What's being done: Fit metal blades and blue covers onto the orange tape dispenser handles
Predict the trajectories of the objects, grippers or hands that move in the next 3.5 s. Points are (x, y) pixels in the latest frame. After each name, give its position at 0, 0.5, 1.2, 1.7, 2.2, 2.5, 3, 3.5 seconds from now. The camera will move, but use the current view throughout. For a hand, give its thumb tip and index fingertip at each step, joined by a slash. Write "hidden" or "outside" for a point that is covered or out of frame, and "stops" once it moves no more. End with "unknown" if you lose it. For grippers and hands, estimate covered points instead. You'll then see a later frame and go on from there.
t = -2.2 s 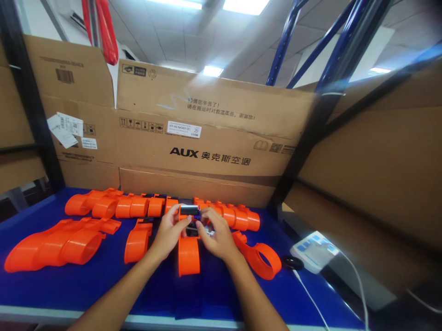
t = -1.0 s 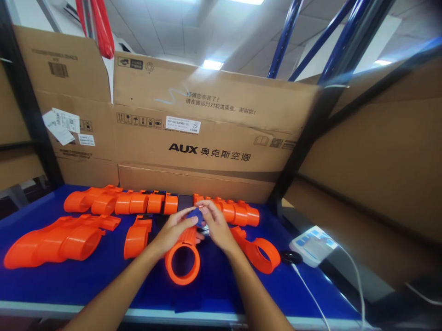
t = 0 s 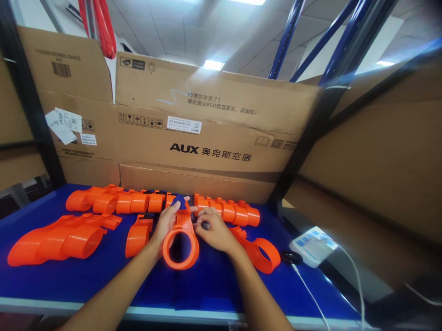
orange tape dispenser handle: (181, 239) (181, 241) (182, 244) (184, 237) (196, 226) (196, 222) (196, 222) (184, 213)
blue plastic cover: hidden (201, 219) (201, 214) (205, 207) (203, 209) (206, 211) (205, 211) (201, 216)
small blue plastic clip: (179, 202) (176, 202) (181, 205) (179, 203) (180, 207) (182, 211) (185, 215) hidden
left hand: (180, 201)/(187, 196) (177, 202)/(186, 195) (184, 205)/(190, 198) (180, 203)/(184, 195) (182, 209)/(178, 194) (186, 212)/(177, 192) (190, 217)/(181, 193) (188, 220)/(182, 193)
right hand: (197, 225)/(199, 229) (210, 208)/(214, 215) (208, 205)/(208, 213) (206, 206)/(208, 202) (200, 215)/(200, 203) (204, 216)/(202, 204) (201, 217)/(201, 202) (194, 227)/(202, 201)

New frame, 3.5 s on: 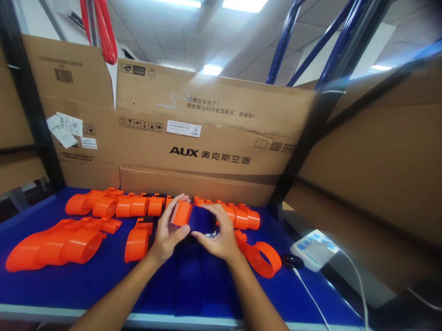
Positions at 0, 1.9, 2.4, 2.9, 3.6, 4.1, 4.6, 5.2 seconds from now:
orange tape dispenser handle: (184, 216) (164, 212) hidden hidden (117, 247) stops
orange tape dispenser handle: hidden hidden hidden hidden (214, 212) (214, 210) (211, 196) (185, 215)
blue plastic cover: (201, 220) (183, 200) hidden hidden hidden hidden hidden hidden
left hand: (188, 224)/(182, 196) (161, 224)/(158, 200) unknown
right hand: (194, 230)/(202, 205) (226, 211)/(201, 202) (228, 207)/(201, 208) (209, 207)/(205, 203) (218, 222)/(213, 200) (216, 220)/(213, 202) (214, 211)/(221, 197) (213, 211)/(209, 200)

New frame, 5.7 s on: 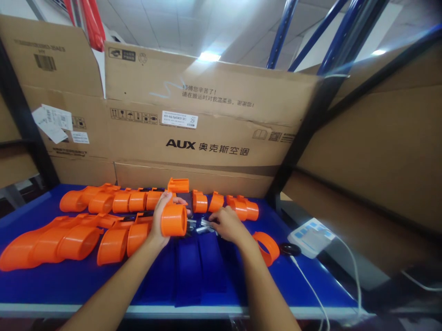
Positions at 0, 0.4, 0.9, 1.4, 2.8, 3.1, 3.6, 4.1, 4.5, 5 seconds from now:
orange tape dispenser handle: (175, 212) (174, 212) (174, 212) (177, 214) (184, 227) (188, 230) (187, 225) (185, 226) (178, 223) (174, 221)
metal blade: hidden hidden (211, 223) (207, 201) (208, 196) (208, 196) (201, 190) (198, 191) (187, 187) (181, 186)
left hand: (173, 192)/(175, 196) (171, 192)/(172, 196) (171, 192)/(173, 197) (175, 193)/(175, 196) (186, 199)/(187, 192) (190, 203)/(192, 193) (184, 198)/(183, 190) (183, 199)/(183, 191) (178, 196)/(183, 196) unknown

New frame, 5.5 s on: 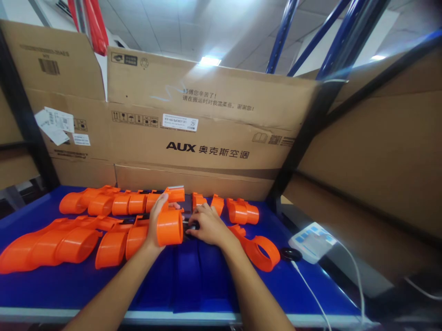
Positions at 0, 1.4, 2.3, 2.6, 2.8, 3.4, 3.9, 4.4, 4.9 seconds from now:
orange tape dispenser handle: (171, 221) (190, 237) (184, 235) (186, 240) stops
black roller: (191, 225) (197, 202) (188, 199) (190, 203) (191, 203) (189, 202) (189, 201) (191, 203) (188, 200)
small blue plastic clip: hidden hidden hidden hidden (207, 213) (206, 203) (201, 206) (199, 209) (196, 203)
left hand: (168, 193)/(172, 198) (191, 207)/(189, 196) (188, 208)/(184, 198) (192, 209)/(187, 200) stops
right hand: (188, 232)/(190, 225) (206, 205)/(203, 200) (209, 220)/(203, 218) (208, 219)/(204, 219) (209, 213)/(206, 213) (208, 202)/(211, 200) (200, 209)/(202, 211) (199, 211)/(203, 215) (206, 207)/(206, 204)

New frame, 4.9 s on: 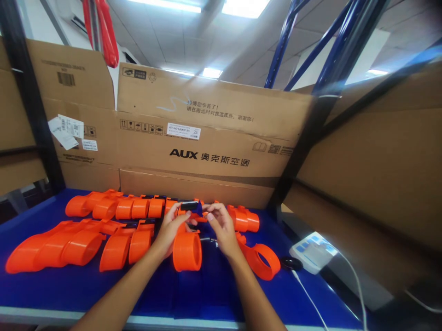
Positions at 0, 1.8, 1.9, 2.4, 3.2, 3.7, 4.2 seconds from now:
orange tape dispenser handle: (188, 245) (184, 249) (184, 253) (185, 252) (199, 237) stops
small blue plastic clip: (198, 209) (183, 211) (183, 212) (184, 212) (183, 207) (187, 212) (187, 212)
blue plastic cover: hidden (207, 233) (206, 231) (205, 219) (210, 205) (206, 218) (205, 217)
left hand: (192, 212)/(189, 204) (180, 204)/(194, 210) (182, 206)/(196, 212) (183, 209)/(196, 210) (185, 209)/(187, 201) (190, 214)/(185, 200) (190, 214)/(184, 200)
right hand: (207, 214)/(208, 210) (218, 224)/(218, 221) (219, 220)/(219, 219) (213, 207)/(206, 198) (215, 211)/(216, 203) (202, 222)/(200, 209) (201, 221)/(200, 206)

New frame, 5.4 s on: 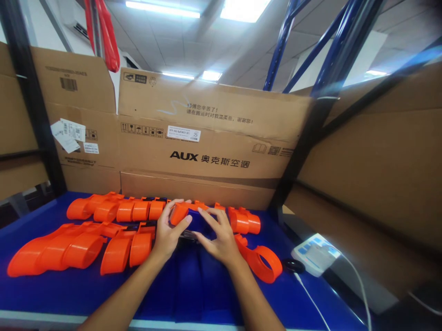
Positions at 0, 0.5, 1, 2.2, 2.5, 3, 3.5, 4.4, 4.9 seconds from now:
orange tape dispenser handle: (182, 215) (179, 217) (206, 226) (203, 203) (209, 200) (217, 206) (214, 217) hidden hidden
orange tape dispenser handle: (220, 209) (220, 209) (220, 209) hidden hidden hidden hidden (214, 205) (206, 228)
blue plastic cover: (199, 222) (198, 223) (205, 211) (213, 203) hidden hidden hidden hidden hidden
left hand: (190, 216)/(182, 200) (188, 214)/(179, 203) (207, 249)/(197, 205) (199, 215)/(207, 190) (212, 212)/(213, 187) (219, 219)/(222, 194) (215, 228)/(223, 206) (209, 222)/(224, 198) (202, 212)/(202, 199)
right hand: (197, 231)/(200, 207) (194, 233)/(198, 207) (215, 211)/(208, 224) (219, 217)/(213, 202) (217, 216)/(219, 206) (223, 219)/(224, 211) (226, 225)/(225, 209) (227, 204)/(223, 195) (214, 208)/(214, 202)

